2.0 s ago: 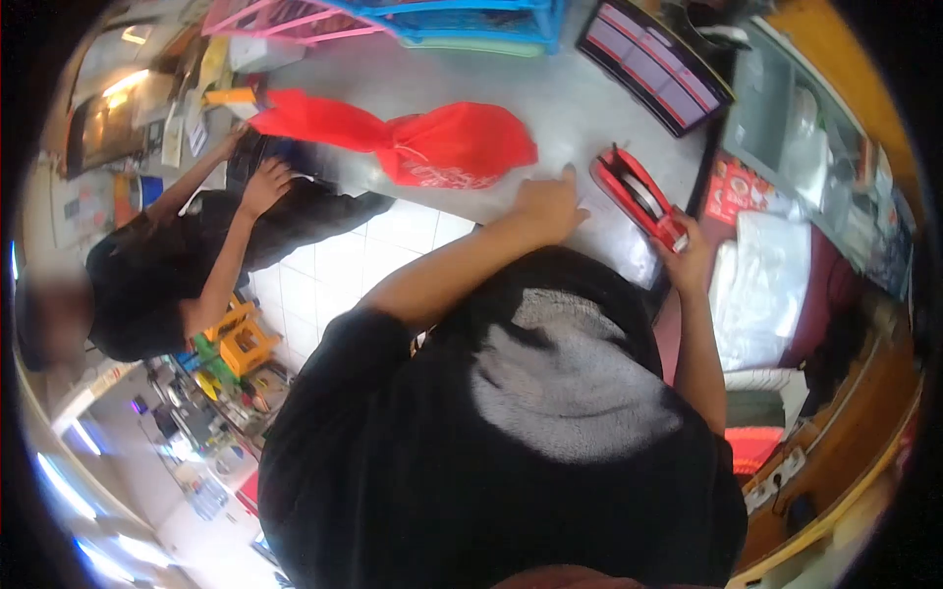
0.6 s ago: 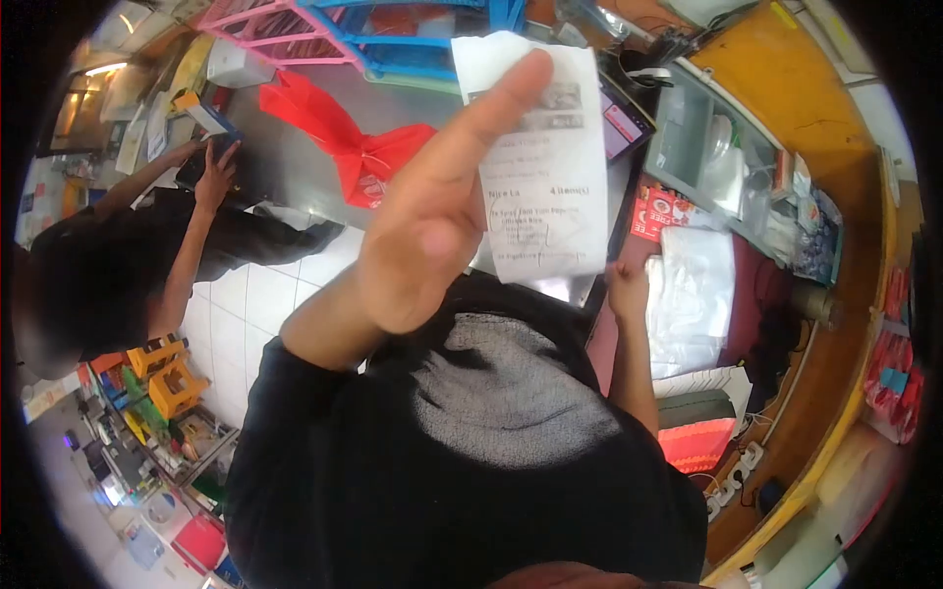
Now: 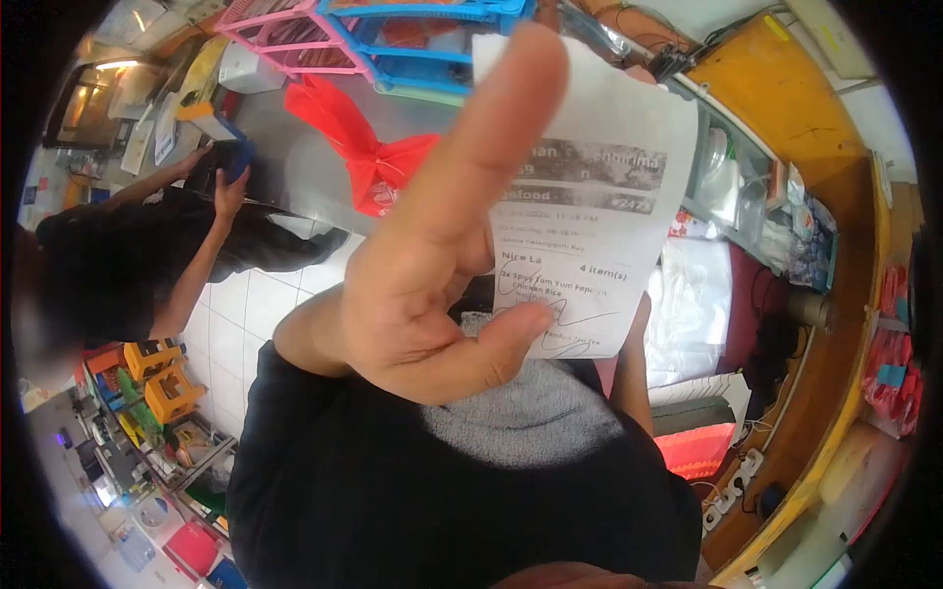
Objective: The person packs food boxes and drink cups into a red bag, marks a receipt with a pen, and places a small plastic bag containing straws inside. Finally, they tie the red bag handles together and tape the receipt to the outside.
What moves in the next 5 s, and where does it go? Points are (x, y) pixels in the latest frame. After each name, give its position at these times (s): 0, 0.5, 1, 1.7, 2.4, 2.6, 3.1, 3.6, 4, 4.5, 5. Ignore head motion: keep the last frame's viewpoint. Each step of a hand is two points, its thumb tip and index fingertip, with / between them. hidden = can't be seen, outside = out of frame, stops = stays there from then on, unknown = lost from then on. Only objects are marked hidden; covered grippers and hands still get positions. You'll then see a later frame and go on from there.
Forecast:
red fabric bag with tied handles: (383, 168) (383, 168) (383, 168) (383, 168) (450, 166) (413, 160) (418, 169) (426, 166) (417, 166) (433, 146) (427, 152)
white paper receipt: (582, 206) (580, 170) (482, 159) (449, 157) (429, 156) (433, 161) (436, 163) (442, 169) (442, 168) (458, 149) (448, 163)
left hand: (537, 303)/(421, 18) (519, 292)/(505, 38) (468, 197)/(481, 153) (445, 173)/(457, 131) (420, 174)/(427, 132) (431, 172)/(431, 130) (422, 177)/(425, 140) (425, 183)/(428, 136) (411, 198)/(435, 167) (447, 183)/(469, 171) (417, 178)/(424, 163)
right hand: (614, 284)/(613, 290) (627, 262)/(626, 269) (618, 243)/(617, 248) (530, 178)/(531, 181) (454, 162)/(458, 160) (438, 153)/(447, 159) (431, 167)/(448, 157) (460, 178)/(476, 165) (592, 234)/(597, 229) (602, 262)/(604, 268) (613, 285)/(615, 289)

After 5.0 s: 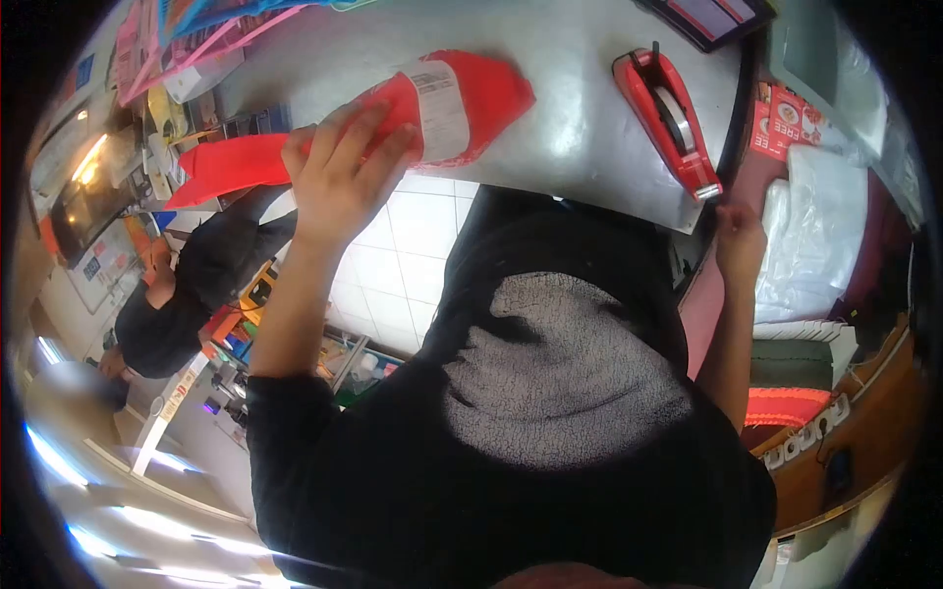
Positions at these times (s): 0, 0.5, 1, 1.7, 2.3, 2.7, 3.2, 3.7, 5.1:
red fabric bag with tied handles: (401, 109) (394, 108) (404, 99) (453, 104) (452, 102) (441, 99) (436, 90) (448, 101) (392, 113)
white paper receipt: (439, 110) (419, 70) (442, 110) (426, 117) stops
left hand: (403, 152)/(401, 133) (415, 137)/(392, 123) (423, 135)/(412, 106) (409, 133)/(402, 115) (418, 139)/(409, 93) (417, 134)/(412, 82) (420, 143)/(415, 94) (418, 140)/(413, 90) (379, 132)/(398, 111)
right hand: (726, 209)/(729, 214) (405, 125)/(431, 113) (430, 114)/(462, 77) (699, 144)/(713, 132) (715, 220)/(715, 224) (708, 202)/(709, 202) (443, 109)/(458, 85) (492, 97)/(500, 64) (706, 203)/(706, 206)

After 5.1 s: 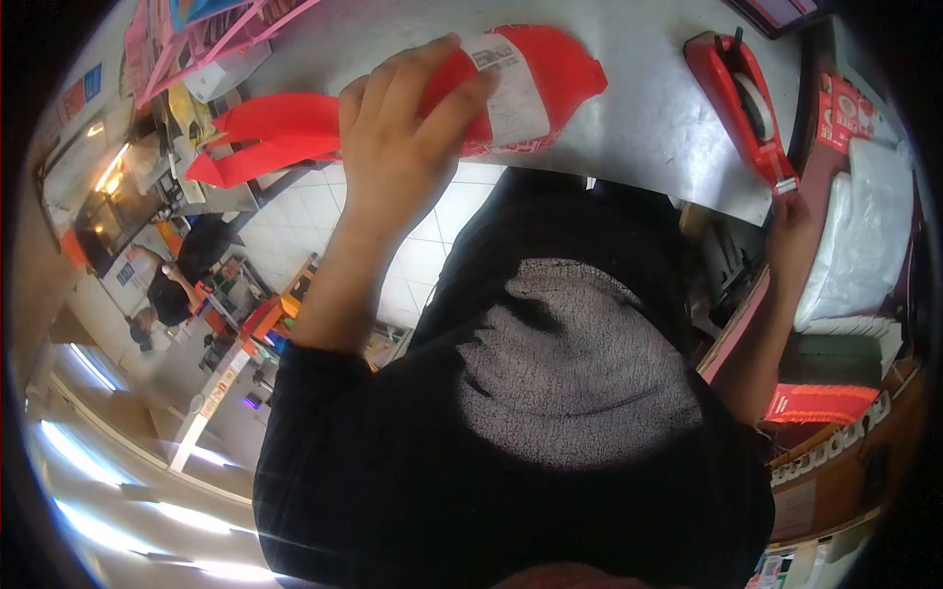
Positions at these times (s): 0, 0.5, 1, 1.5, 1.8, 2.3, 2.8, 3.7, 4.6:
red fabric bag with tied handles: (464, 91) (460, 105) (450, 106) (469, 112) (458, 77) (455, 83) (454, 79) (440, 110) (469, 105)
white paper receipt: (510, 88) (509, 96) (499, 89) (510, 98) (499, 88) (494, 100) (497, 100) (489, 102) (510, 91)
left hand: (459, 109)/(486, 84) (434, 127)/(475, 87) (444, 140)/(472, 79) (447, 124)/(508, 59) (415, 141)/(466, 111) (415, 163)/(459, 127) (453, 165)/(463, 114) (383, 167)/(366, 108) (417, 131)/(437, 119)
right hand: (779, 195)/(778, 198) (562, 132)/(560, 104) (486, 102)/(520, 33) (501, 113)/(550, 39) (500, 111)/(542, 44) (483, 159)/(500, 84) (508, 146)/(529, 70) (480, 181)/(455, 121) (510, 153)/(502, 151)

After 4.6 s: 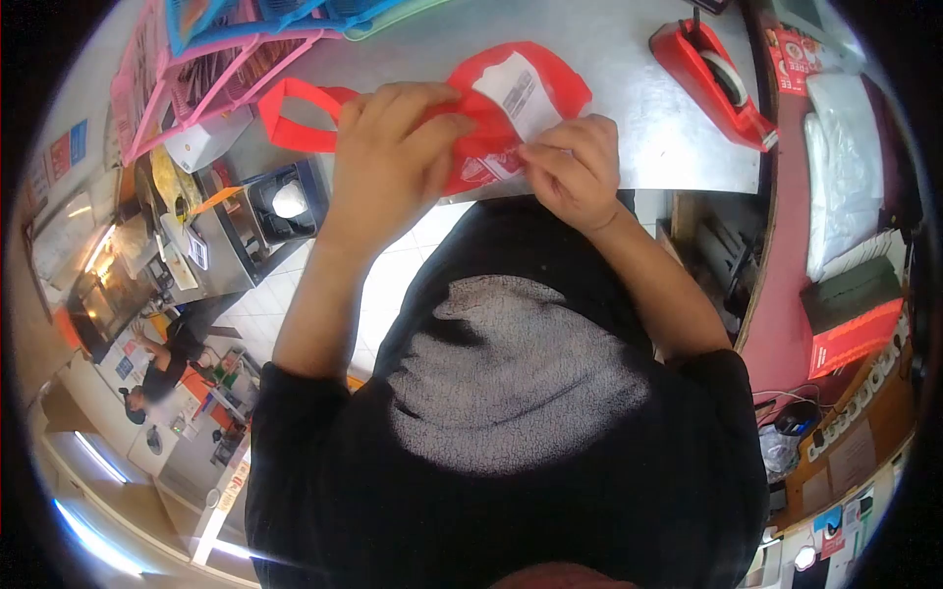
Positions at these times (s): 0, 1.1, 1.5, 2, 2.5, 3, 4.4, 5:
red fabric bag with tied handles: (479, 121) (467, 115) (467, 115) (467, 115) (467, 115) (467, 115) (479, 109) (445, 118)
white paper receipt: (522, 96) (510, 185) (510, 154) (509, 147) (512, 143) (512, 147) (519, 151) (499, 124)
left hand: (440, 141)/(463, 122) (493, 220)/(471, 212) (523, 207)/(533, 188) (509, 200)/(511, 154) (491, 199)/(503, 156) (483, 199)/(494, 167) (531, 172)/(494, 145) (515, 145)/(468, 143)
right hand: (530, 160)/(526, 154) (551, 196)/(554, 192) (530, 154)/(542, 148) (537, 117)/(566, 109) (541, 108)/(553, 78) (579, 91)/(584, 73) (741, 157)/(742, 153) (526, 127)/(560, 111)

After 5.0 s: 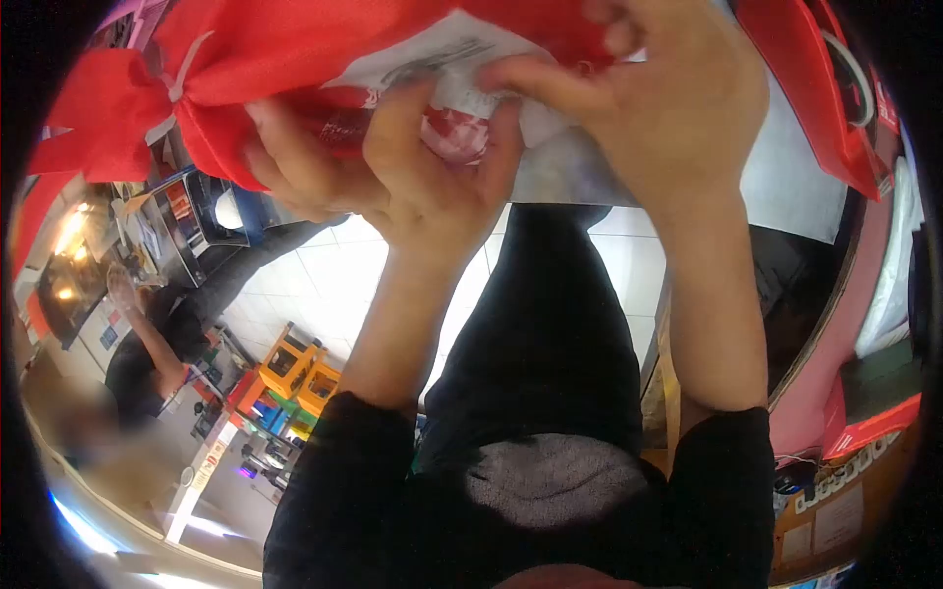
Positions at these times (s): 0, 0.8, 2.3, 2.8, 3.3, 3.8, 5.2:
red fabric bag with tied handles: (317, 52) (359, 30) (344, 33) (305, 73) stops
white paper receipt: (449, 62) (481, 75) (473, 73) (541, 198) hidden hidden (64, 435)
left hand: (489, 113)/(382, 103) (497, 103)/(384, 92) (494, 109)/(375, 98) (506, 172)/(472, 176) unknown
right hand: (509, 69)/(591, 37) outside (612, 75)/outside (574, 144)/(572, 107) unknown

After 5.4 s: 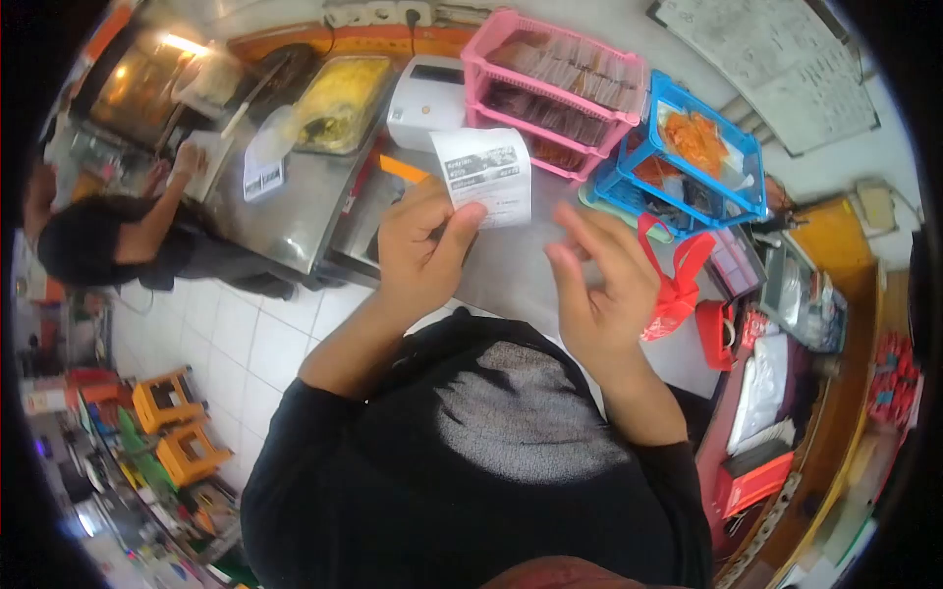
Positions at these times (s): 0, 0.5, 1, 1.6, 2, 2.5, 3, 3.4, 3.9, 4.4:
white paper receipt: (486, 177) (520, 203) (598, 293) (706, 360) (718, 326) (677, 311) (679, 305) (678, 303) (686, 315) (677, 300)
left hand: (479, 206)/(487, 204) (512, 220)/(521, 205) (602, 284)/(606, 275) (686, 330)/(678, 309) (678, 300)/(669, 291) (677, 293)/(674, 283) (677, 293)/(672, 286) (677, 294)/(672, 281) (676, 275)/(669, 270) (667, 269)/(667, 262)
right hand: (545, 249)/(563, 211) (540, 236)/(540, 235) (600, 315)/(606, 318) (713, 358)/(710, 352) (720, 326)/(716, 313) (683, 301)/(688, 303) (685, 299)/(690, 277) (685, 298)/(686, 294) (693, 308)/(694, 308) (684, 290)/(686, 290)

